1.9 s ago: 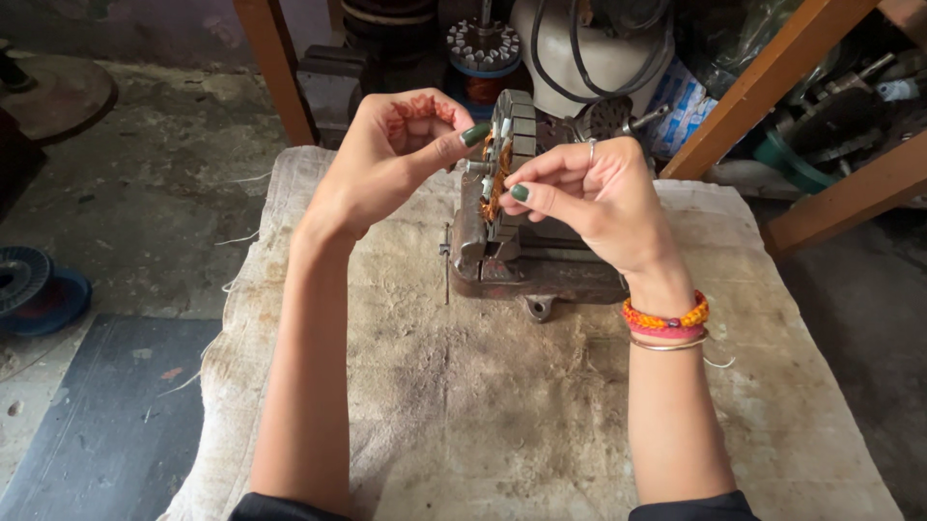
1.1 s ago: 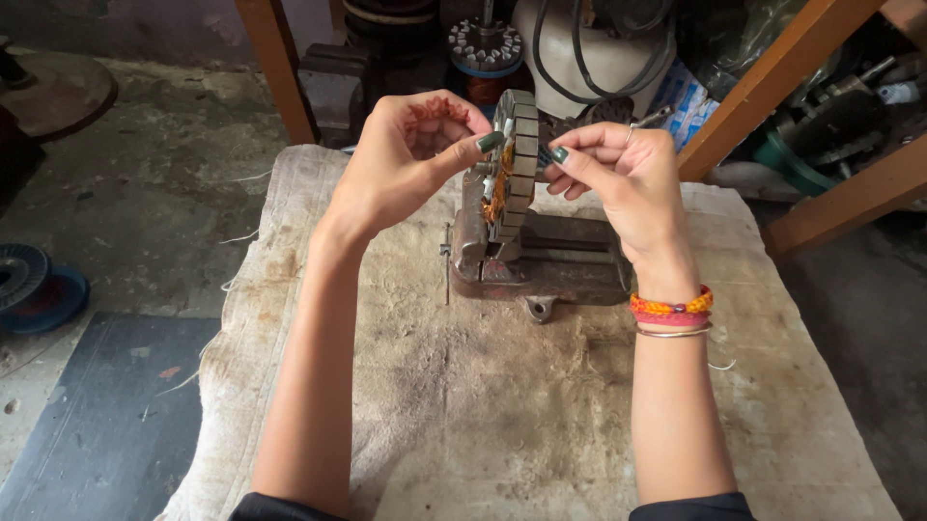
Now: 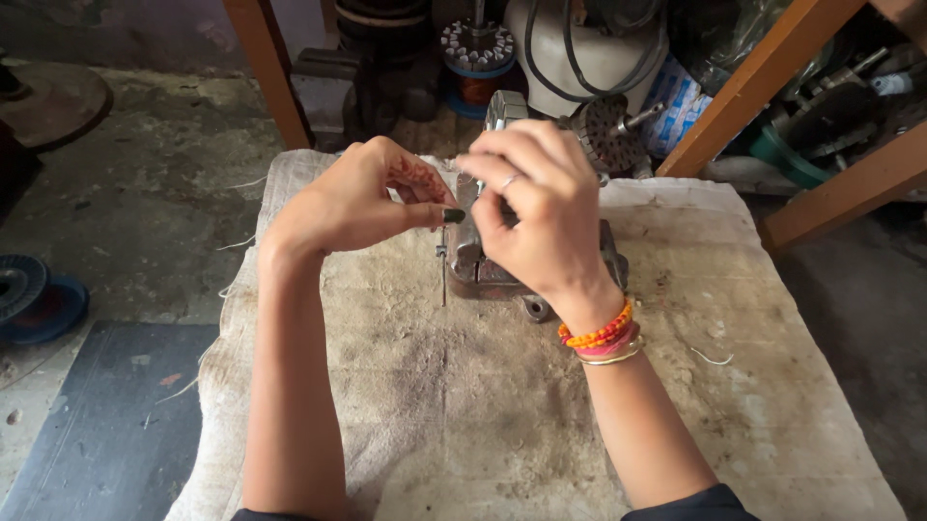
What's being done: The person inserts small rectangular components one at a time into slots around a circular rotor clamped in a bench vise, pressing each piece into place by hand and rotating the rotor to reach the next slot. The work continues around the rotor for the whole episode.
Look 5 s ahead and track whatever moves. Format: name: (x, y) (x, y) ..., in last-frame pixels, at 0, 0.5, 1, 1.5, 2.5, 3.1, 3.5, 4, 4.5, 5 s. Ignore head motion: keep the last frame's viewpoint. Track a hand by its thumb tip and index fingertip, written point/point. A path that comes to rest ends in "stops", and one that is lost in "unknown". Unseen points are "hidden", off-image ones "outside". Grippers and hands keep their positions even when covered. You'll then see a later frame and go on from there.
thin pale binding thread: (455, 188) (454, 208) (509, 190) (535, 169) (449, 211) (474, 215) (515, 183) (540, 179) (487, 153) (457, 184)
left hand: (440, 217)/(443, 202) (410, 232)/(409, 227) (443, 171)/(450, 165) (468, 158)/(474, 153) (421, 209)/(426, 206) (446, 233)/(461, 223) (440, 189)/(447, 181) (477, 143)/(484, 142) (475, 152)/(481, 146) (432, 190)/(439, 180)
right hand: (490, 179)/(468, 164) (463, 205)/(466, 205) (531, 195)/(521, 184) (554, 162)/(549, 154) (551, 138)/(545, 124) (481, 204)/(479, 198) (532, 187)/(527, 179) (553, 177)/(548, 178) (543, 167)/(535, 166) (557, 137)/(552, 136)

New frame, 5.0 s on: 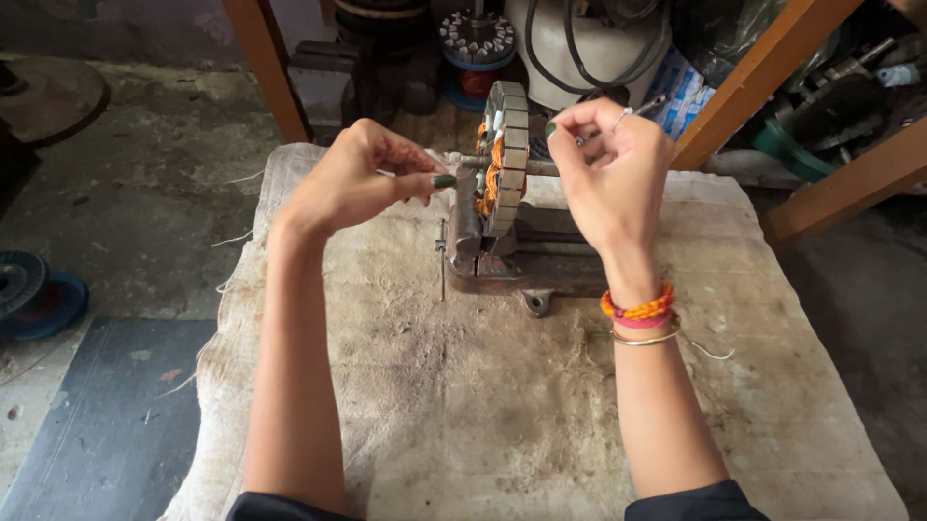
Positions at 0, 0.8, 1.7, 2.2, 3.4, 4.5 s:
thin pale binding thread: (456, 178) (487, 206) (513, 194) (510, 186) (527, 161) (471, 177)
left hand: (431, 184)/(439, 174) (449, 224)/(471, 218) (469, 218)/(497, 210) (466, 209)/(492, 200) (465, 193)/(492, 156) (438, 195)/(468, 177)
right hand: (557, 130)/(552, 129) (514, 192)/(505, 178) (542, 183)/(534, 177) (540, 173)/(534, 169) (546, 162)/(538, 155) (554, 170)/(547, 163)

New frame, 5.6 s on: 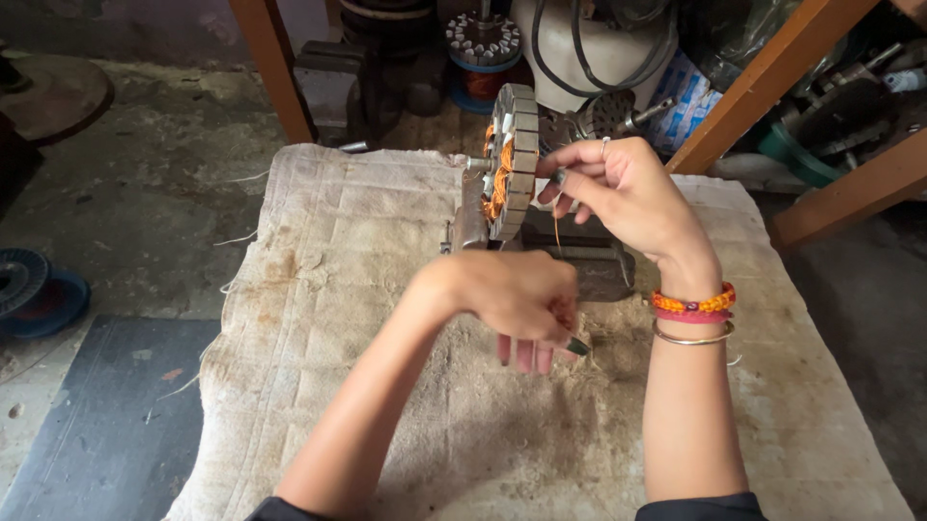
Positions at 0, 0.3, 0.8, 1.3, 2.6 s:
left hand: (561, 336)/(546, 355) (570, 325)/(562, 339) (581, 332)/(559, 321) (457, 137)/(466, 132) (487, 157)/(494, 143)
right hand: (559, 178)/(538, 173) (548, 183)/(530, 172) (554, 187)/(542, 175) (546, 230)/(533, 214) (545, 155)/(536, 147)

